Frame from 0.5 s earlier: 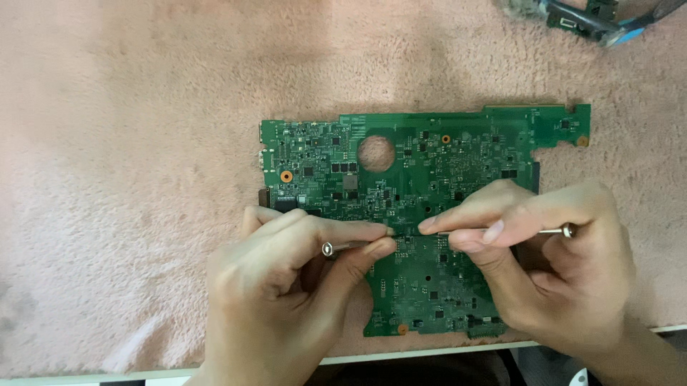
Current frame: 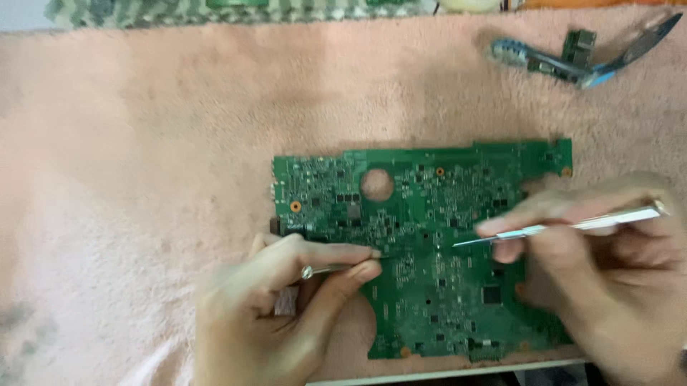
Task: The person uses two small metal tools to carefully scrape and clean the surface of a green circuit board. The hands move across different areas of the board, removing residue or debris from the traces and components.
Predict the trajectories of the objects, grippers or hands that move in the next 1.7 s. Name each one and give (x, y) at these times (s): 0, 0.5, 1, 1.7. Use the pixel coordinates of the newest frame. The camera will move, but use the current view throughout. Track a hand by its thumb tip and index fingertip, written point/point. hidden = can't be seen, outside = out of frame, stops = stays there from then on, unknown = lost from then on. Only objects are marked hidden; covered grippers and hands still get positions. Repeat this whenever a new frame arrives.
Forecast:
small silver metal screwdriver: (340, 267) (298, 254) (314, 274) (288, 236)
slim silver metal scraping tool: (560, 227) (513, 211) (461, 223) (542, 191)
left hand: (368, 264)/(370, 260) (336, 247)/(335, 245) (344, 267)/(353, 254) (305, 236)/(299, 221)
right hand: (546, 226)/(562, 220) (473, 215)/(461, 206) (434, 227)/(424, 213) (488, 211)/(478, 191)

